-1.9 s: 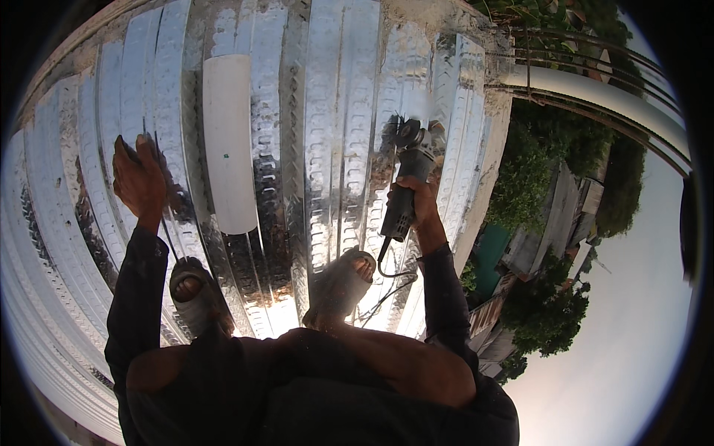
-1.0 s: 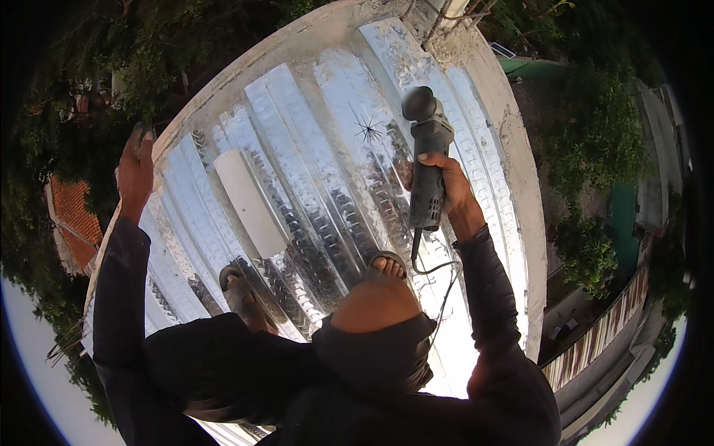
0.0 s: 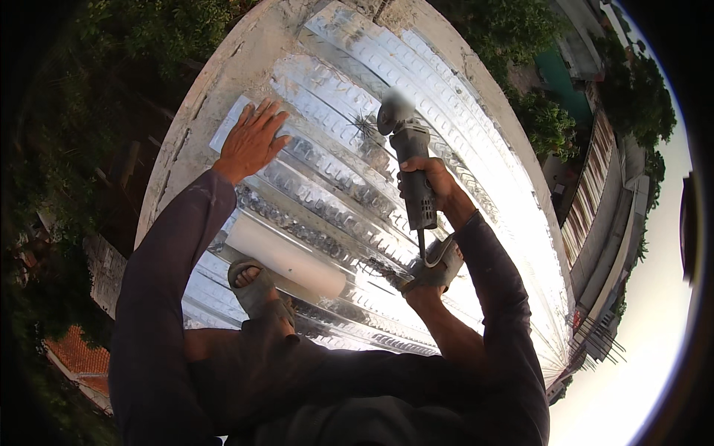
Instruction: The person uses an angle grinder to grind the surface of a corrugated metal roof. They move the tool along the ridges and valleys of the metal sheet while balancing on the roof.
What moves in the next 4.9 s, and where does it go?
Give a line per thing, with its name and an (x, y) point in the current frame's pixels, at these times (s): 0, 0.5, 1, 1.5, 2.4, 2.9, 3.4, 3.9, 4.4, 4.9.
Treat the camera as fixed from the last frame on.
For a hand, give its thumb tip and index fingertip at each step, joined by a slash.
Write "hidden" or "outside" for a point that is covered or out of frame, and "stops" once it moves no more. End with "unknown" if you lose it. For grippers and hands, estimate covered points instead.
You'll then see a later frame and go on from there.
dark corded angle grinder: (412, 162) (394, 176) (397, 174) (397, 173) (395, 172) (397, 173) (399, 172) (395, 172) stops
right hand: (405, 166)/(400, 169) (386, 183)/(386, 186) (390, 180)/(389, 187) (390, 182)/(389, 186) (388, 180)/(388, 184) (389, 180)/(389, 185) (392, 179)/(392, 183) (387, 180)/(387, 185) stops

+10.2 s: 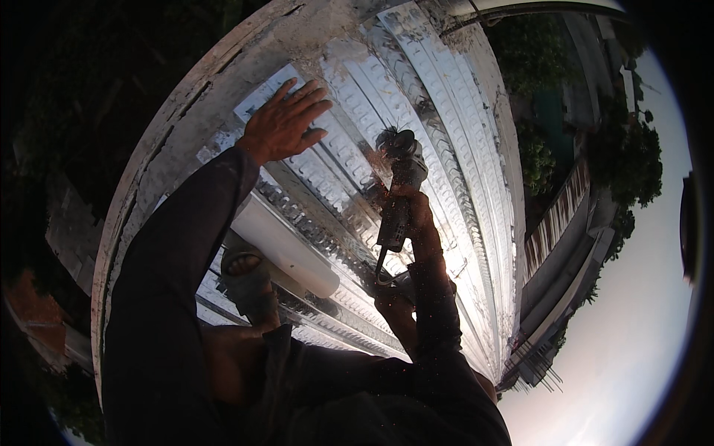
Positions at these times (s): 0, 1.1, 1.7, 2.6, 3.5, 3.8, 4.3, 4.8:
dark corded angle grinder: (402, 188) (402, 190) (402, 187) (473, 180) (387, 176) (387, 178) (389, 183) (462, 185)
right hand: (397, 186)/(390, 192) (398, 188)/(388, 196) (399, 185)/(387, 193) (470, 175)/(455, 177) (383, 171)/(375, 171) (386, 173)/(374, 173) (387, 178)/(373, 179) (455, 197)/(452, 195)

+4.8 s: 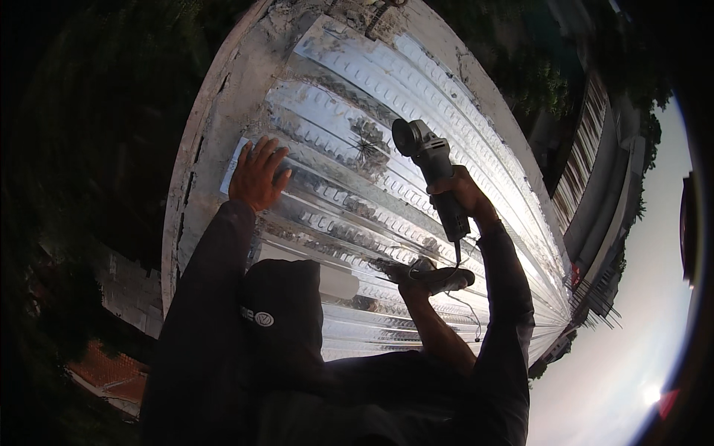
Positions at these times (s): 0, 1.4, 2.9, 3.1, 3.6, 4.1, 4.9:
dark corded angle grinder: (436, 174) (406, 161) (403, 160) stops
right hand: (431, 189)/(431, 185) (403, 172)/(403, 171) (400, 171)/(401, 171) stops

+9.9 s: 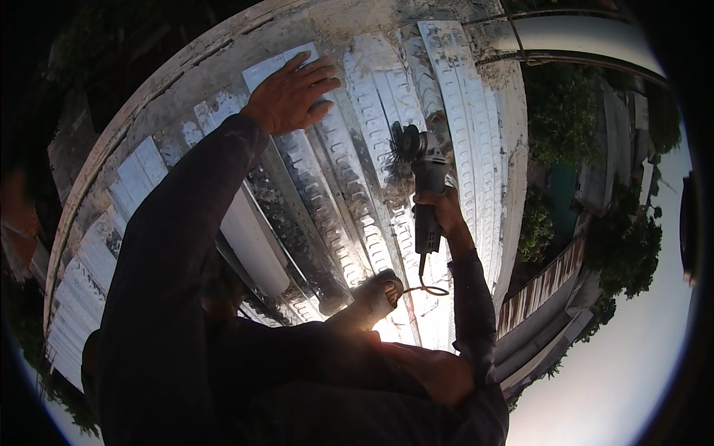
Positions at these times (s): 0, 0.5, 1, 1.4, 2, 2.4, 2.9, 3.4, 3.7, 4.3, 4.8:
dark corded angle grinder: (427, 185) (429, 184) (429, 183) (428, 184) (439, 195) (435, 191) stops
right hand: (418, 198)/(418, 195) (419, 195)/(420, 192) (418, 195)/(419, 193) (418, 195)/(419, 193) (429, 207)/(430, 203) (426, 204)/(427, 199) (425, 204)/(427, 200) (425, 204)/(426, 198) stops

